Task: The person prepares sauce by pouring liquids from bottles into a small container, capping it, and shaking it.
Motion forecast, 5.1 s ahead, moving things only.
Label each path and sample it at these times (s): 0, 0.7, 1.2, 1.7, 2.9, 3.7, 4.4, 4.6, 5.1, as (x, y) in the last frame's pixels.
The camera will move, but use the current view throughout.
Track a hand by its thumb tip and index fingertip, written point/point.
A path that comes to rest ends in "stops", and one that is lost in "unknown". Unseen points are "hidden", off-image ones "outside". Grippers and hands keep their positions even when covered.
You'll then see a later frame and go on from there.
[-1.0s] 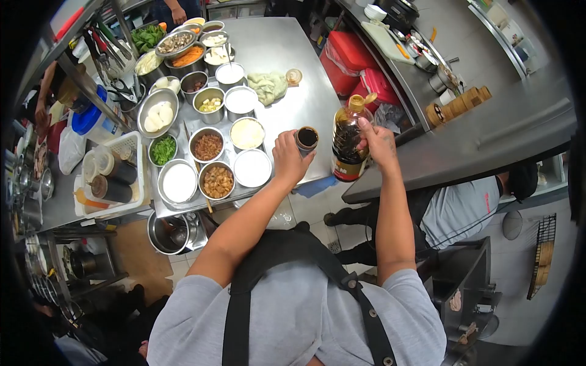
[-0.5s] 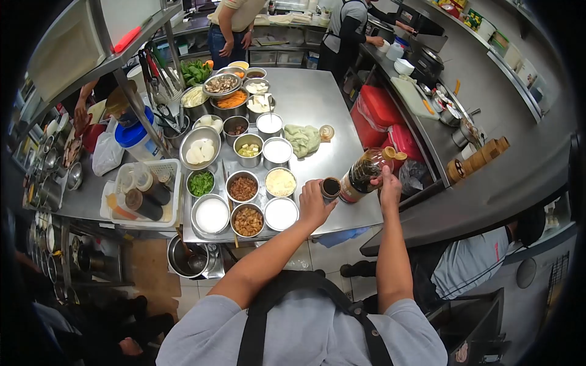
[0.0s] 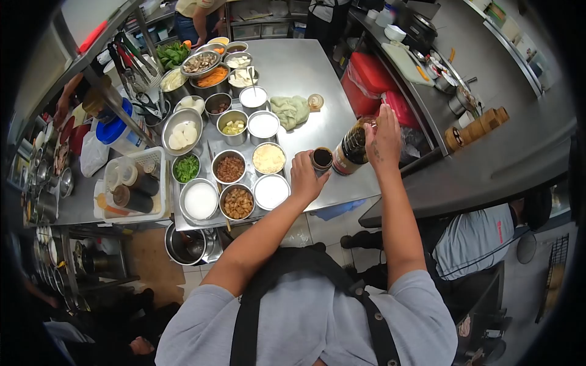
small squeeze bottle of dark sauce: (320, 162) (320, 161) (320, 161) (322, 161) (321, 160) (322, 161) (325, 173) (325, 172) (325, 181)
translucent squeeze bottle nozzle cap: (315, 102) (315, 102) (311, 95) (307, 88) (326, 152) (325, 155) (328, 166) (327, 166) (331, 176)
left hand: (328, 174)/(311, 152) (327, 173)/(312, 150) (327, 171)/(311, 150) (326, 171)/(312, 150) (327, 170)/(313, 151) (328, 172)/(313, 150) (335, 181)/(320, 160) (338, 181)/(322, 161) (339, 182)/(332, 169)
right hand: (368, 125)/(384, 105) (314, 89)/(329, 75) (307, 96)/(319, 93) (310, 74)/(306, 85) (326, 169)/(321, 142) (321, 165)/(329, 130) (331, 184)/(331, 155) (334, 184)/(340, 160) (341, 192)/(343, 162)

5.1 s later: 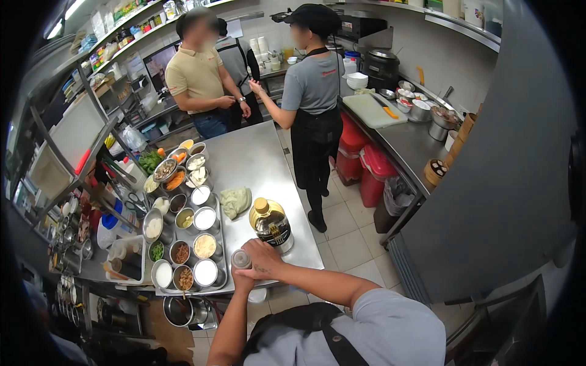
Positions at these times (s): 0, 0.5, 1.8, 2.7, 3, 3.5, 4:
small squeeze bottle of dark sauce: (242, 264) (242, 266) (250, 269) (252, 268) (219, 275) (118, 265) (129, 268)
translucent squeeze bottle nozzle cap: (241, 259) (241, 261) (245, 266) (246, 264) (217, 269) (115, 260) (127, 265)
left hand: (258, 264)/(248, 253) (261, 265)/(247, 255) (265, 274)/(246, 257) (258, 268)/(247, 262) (231, 280)/(213, 265) (126, 259)/(114, 261) (137, 263)/(126, 271)
right hand: (241, 274)/(244, 247) (238, 274)/(237, 252) (246, 280)/(236, 260) (237, 275)/(240, 255) (235, 278)/(235, 248) (261, 246)/(275, 233) (264, 229)/(286, 215)

